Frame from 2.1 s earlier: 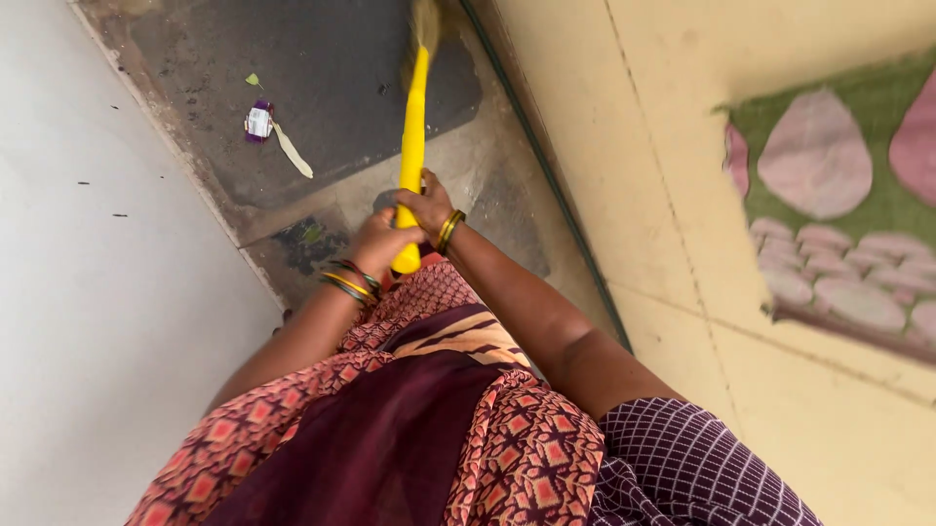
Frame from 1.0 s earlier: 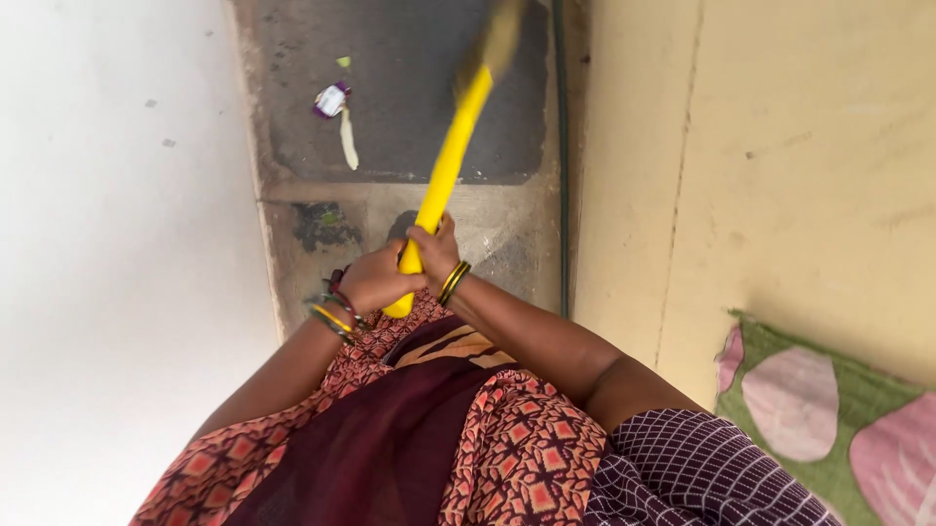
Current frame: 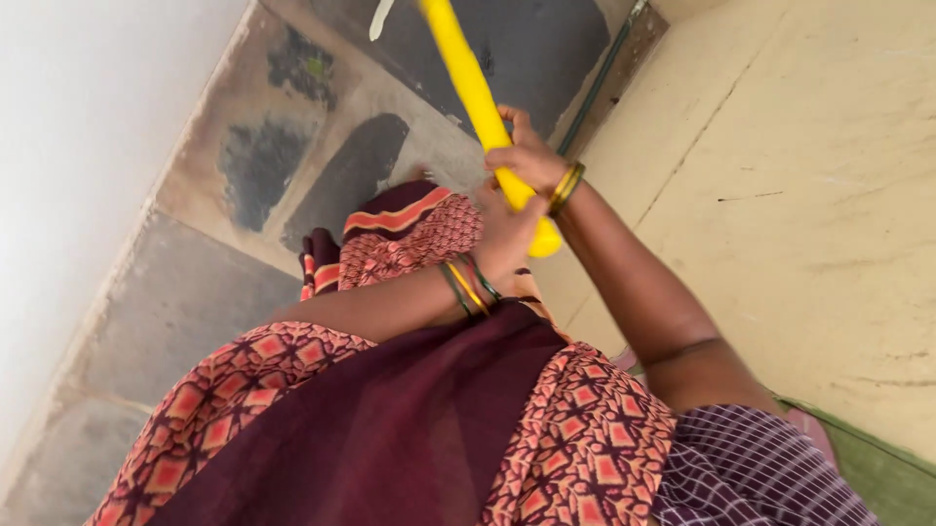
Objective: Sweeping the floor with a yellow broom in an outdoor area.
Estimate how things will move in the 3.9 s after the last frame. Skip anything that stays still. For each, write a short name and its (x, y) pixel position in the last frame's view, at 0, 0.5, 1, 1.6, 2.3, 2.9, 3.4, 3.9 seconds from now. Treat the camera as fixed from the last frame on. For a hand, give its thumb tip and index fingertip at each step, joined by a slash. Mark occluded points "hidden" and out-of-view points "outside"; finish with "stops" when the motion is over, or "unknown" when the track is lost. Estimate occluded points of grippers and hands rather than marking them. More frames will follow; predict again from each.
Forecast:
yellow broom: (456, 51) (412, 166) outside (397, 109) outside (408, 29) outside outside
left hand: (544, 202)/(514, 184) (552, 189)/(554, 200) (599, 95)/(579, 92) (540, 124)/(511, 139) (493, 51)/(476, 51) (526, 55)/(516, 68) (578, 16)/(550, 12) (612, 5)/(599, 11)
right hand: (489, 158)/(497, 113) (485, 204)/(471, 184) (543, 78)/(547, 45) (479, 147)/(452, 131) (445, 38)/(447, 15) (454, 81)/(448, 71) outside (552, 12)/(556, 0)

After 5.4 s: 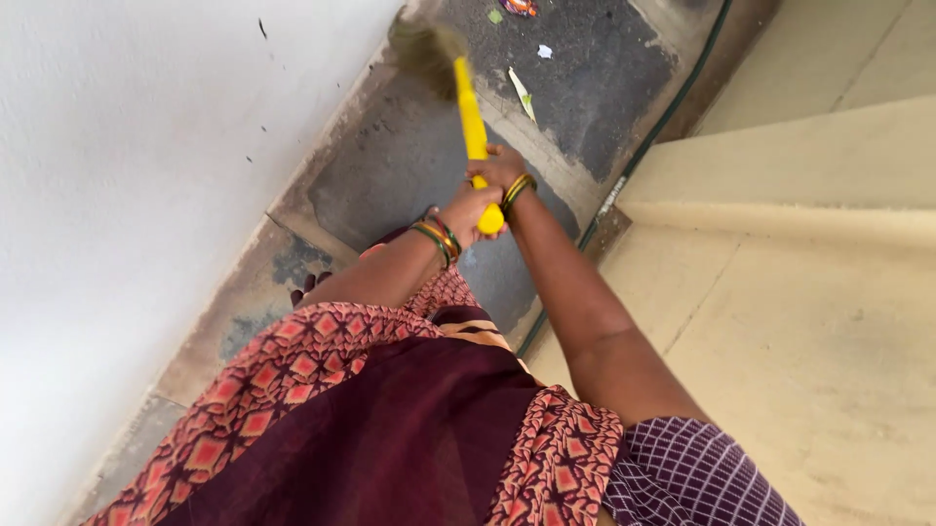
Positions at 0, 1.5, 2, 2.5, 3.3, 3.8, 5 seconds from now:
yellow broom: (468, 105) (478, 210) (515, 93) (499, 153) (493, 70) (449, 118) outside
left hand: (502, 196)/(502, 195) (423, 191)/(418, 188) (451, 176)/(452, 144) (432, 194)/(433, 164) (444, 182)/(433, 145) (510, 252)/(499, 266) (657, 57)/(642, 86)
right hand: (468, 170)/(479, 152) (446, 180)/(434, 178) (460, 126)/(458, 128) (446, 153)/(440, 158) (452, 126)/(482, 115) (464, 209)/(470, 185) (584, 69)/(575, 58)

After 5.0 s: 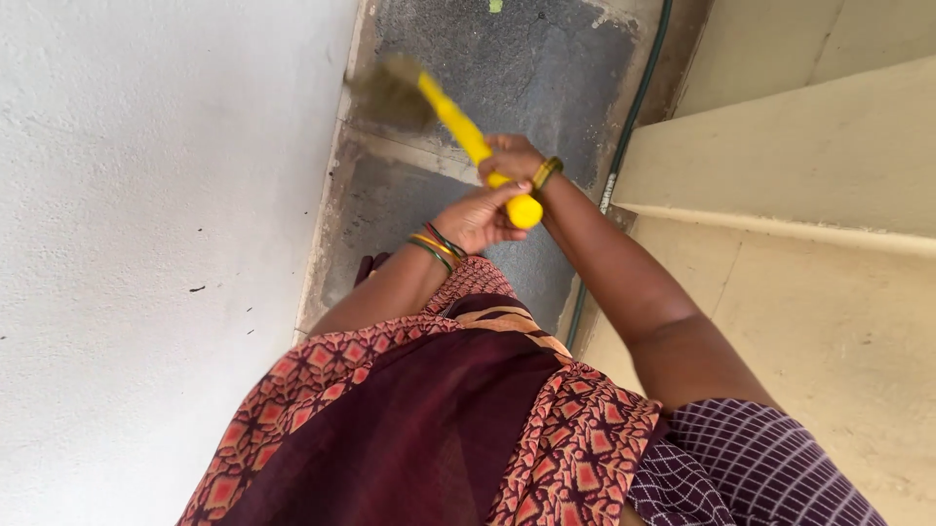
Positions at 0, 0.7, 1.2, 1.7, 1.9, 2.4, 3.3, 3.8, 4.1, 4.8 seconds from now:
yellow broom: (450, 114) (525, 184) (558, 114) (518, 135) (522, 74) (610, 166) (592, 41) outside outside outside
left hand: (525, 185)/(530, 202) (633, 247)/(638, 264) (592, 271)/(588, 275) (526, 224)/(519, 226) (535, 225)/(530, 215) (539, 226)/(536, 226) (523, 109)/(518, 112) (570, 74)/(574, 69) (569, 48)/(569, 50) outside
right hand: (480, 180)/(476, 157) (571, 233)/(565, 203) (546, 217)/(565, 187) (490, 184)/(490, 182) (503, 169)/(512, 149) (547, 183)/(547, 183) (528, 69)/(533, 78) (551, 36)/(559, 29) (570, 17)/(577, 20) outside

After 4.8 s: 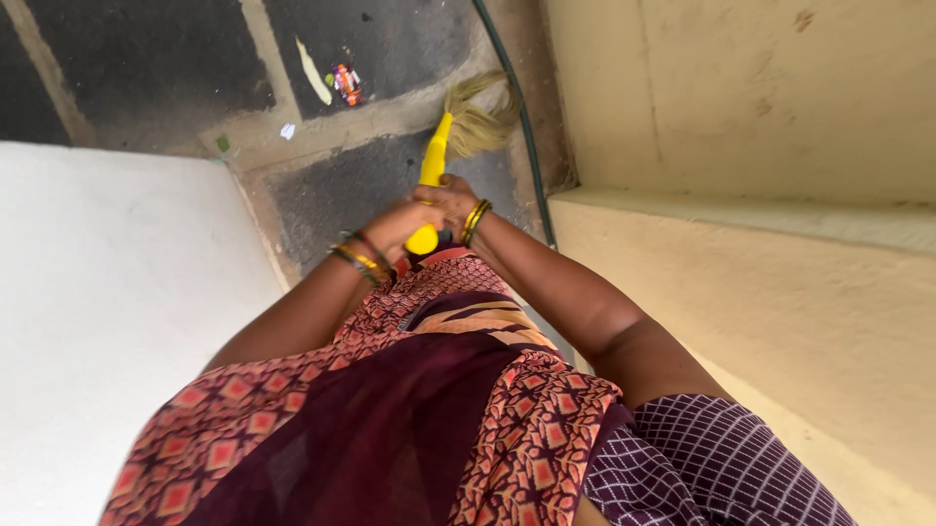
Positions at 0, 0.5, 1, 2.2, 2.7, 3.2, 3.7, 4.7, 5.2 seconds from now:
yellow broom: (437, 146) (448, 22) (522, 86) outside outside outside outside outside outside
left hand: (443, 222)/(442, 218) (504, 180)/(500, 163) (522, 171)/(520, 173) (480, 20)/(476, 24) outside outside outside outside outside
right hand: (411, 192)/(424, 186) (455, 138)/(473, 105) (497, 141)/(499, 140) outside outside outside outside outside outside

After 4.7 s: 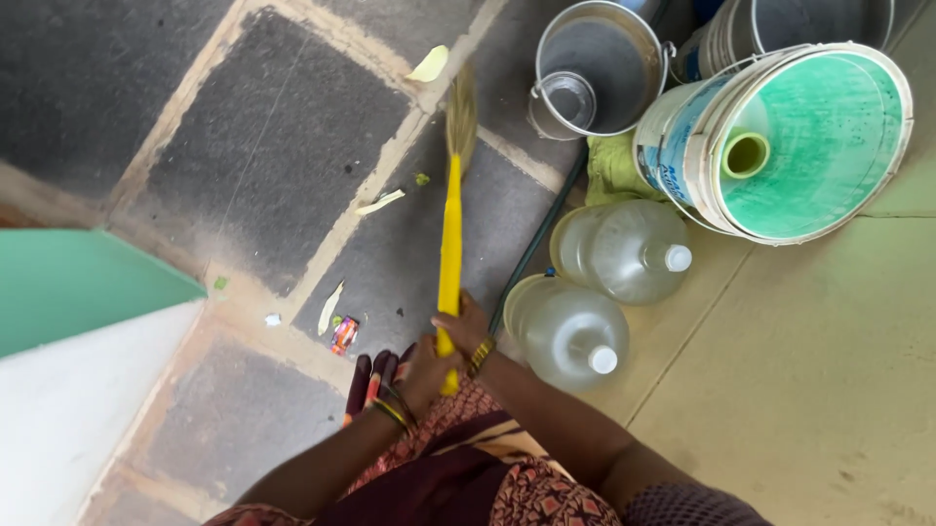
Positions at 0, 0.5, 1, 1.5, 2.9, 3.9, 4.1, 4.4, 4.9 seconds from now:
yellow broom: (453, 212) (426, 204) (373, 392) (382, 333) (437, 338) (360, 330) (354, 338) (275, 451) outside
left hand: (460, 356)/(448, 340) (463, 401)/(432, 373) (413, 498)/(410, 492) (502, 494)/(495, 455) (605, 438)/(600, 439) (420, 381)/(431, 374) (416, 394)/(421, 380) (406, 521)/(393, 483) outside
right hand: (435, 315)/(443, 299) (432, 333)/(435, 313) (388, 433)/(391, 432) (451, 395)/(445, 351) (532, 405)/(507, 348) (390, 337)/(382, 317) (374, 353)/(360, 332) (354, 478)/(333, 443) outside/(313, 512)

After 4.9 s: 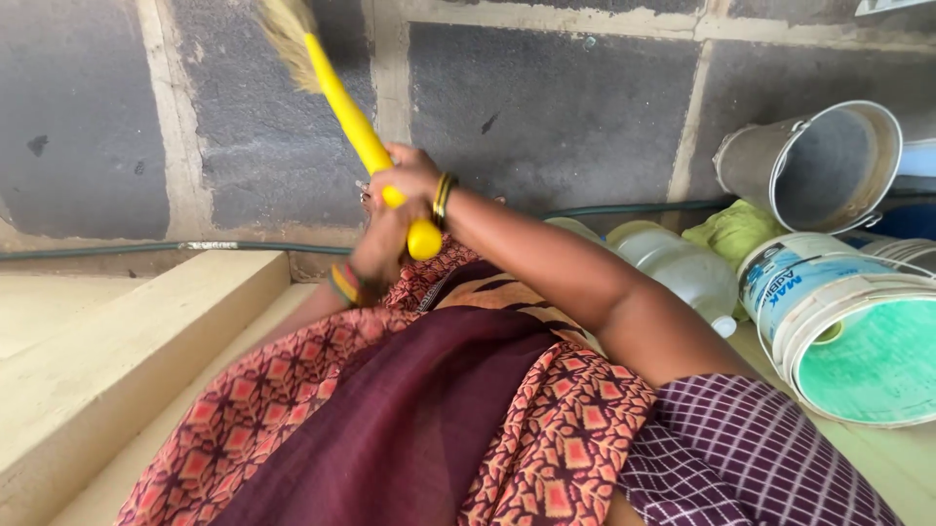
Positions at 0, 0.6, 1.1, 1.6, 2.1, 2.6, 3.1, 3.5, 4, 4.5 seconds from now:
yellow broom: (339, 99) (495, 49) (360, 98) (219, 239) (197, 127) (46, 198) (88, 214) (97, 84) (242, 23) outside
left hand: (423, 206)/(425, 207) (497, 180)/(498, 171) (438, 258)/(437, 243) (334, 260)/(350, 261) (301, 189)/(312, 186) (200, 251)/(194, 238) (145, 209)/(156, 203) (179, 141)/(191, 138) (333, 129)/(341, 123) (462, 98)/(468, 91)
right hand: (373, 185)/(370, 153) (469, 129)/(482, 102) (383, 216)/(383, 172) (305, 273)/(295, 251) (283, 184)/(278, 165) (173, 247)/(151, 204) (183, 222)/(174, 216) (190, 127)/(188, 108) (317, 99)/(324, 75) (437, 51)/(446, 39)

